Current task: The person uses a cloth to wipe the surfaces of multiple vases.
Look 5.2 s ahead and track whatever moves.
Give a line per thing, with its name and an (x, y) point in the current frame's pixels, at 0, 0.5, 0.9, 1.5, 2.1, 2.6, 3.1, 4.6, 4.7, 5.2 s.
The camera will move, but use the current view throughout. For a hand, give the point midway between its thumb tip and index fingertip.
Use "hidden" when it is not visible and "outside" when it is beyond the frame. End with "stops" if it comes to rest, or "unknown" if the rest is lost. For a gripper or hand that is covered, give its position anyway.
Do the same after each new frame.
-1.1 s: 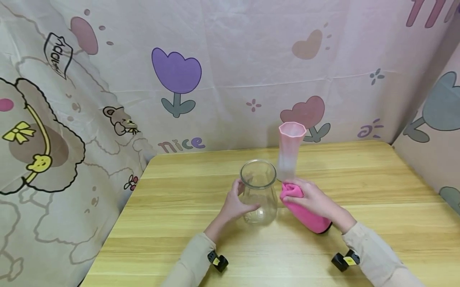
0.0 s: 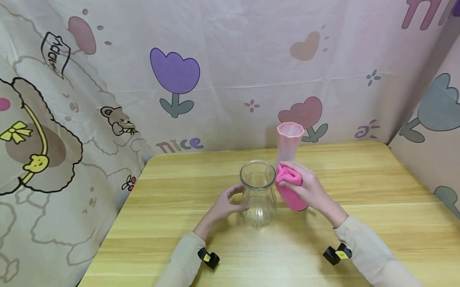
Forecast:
pink cloth: (290, 191) (295, 209) (296, 204) (299, 213) (306, 201) (291, 199) (302, 211) (313, 217) (320, 218) (339, 212)
left hand: (242, 198) (244, 198) (244, 199) (244, 198) (244, 198) (244, 199) (244, 199) (242, 198) (240, 198) (215, 191)
right hand: (278, 175) (271, 191) (272, 189) (270, 195) (278, 178) (275, 175) (272, 191) (282, 200) (289, 197) (316, 187)

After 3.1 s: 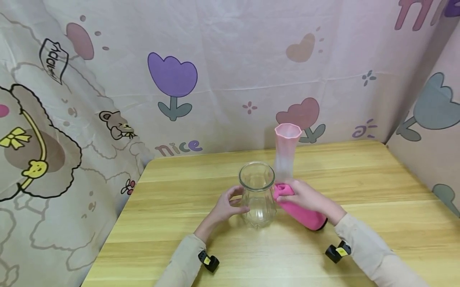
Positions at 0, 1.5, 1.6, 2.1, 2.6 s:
pink cloth: (301, 211) (312, 217) (319, 218) (338, 211) (335, 207)
left hand: (243, 200) (241, 200) (239, 199) (214, 193) (208, 193)
right hand: (271, 192) (281, 201) (287, 198) (314, 187) (318, 180)

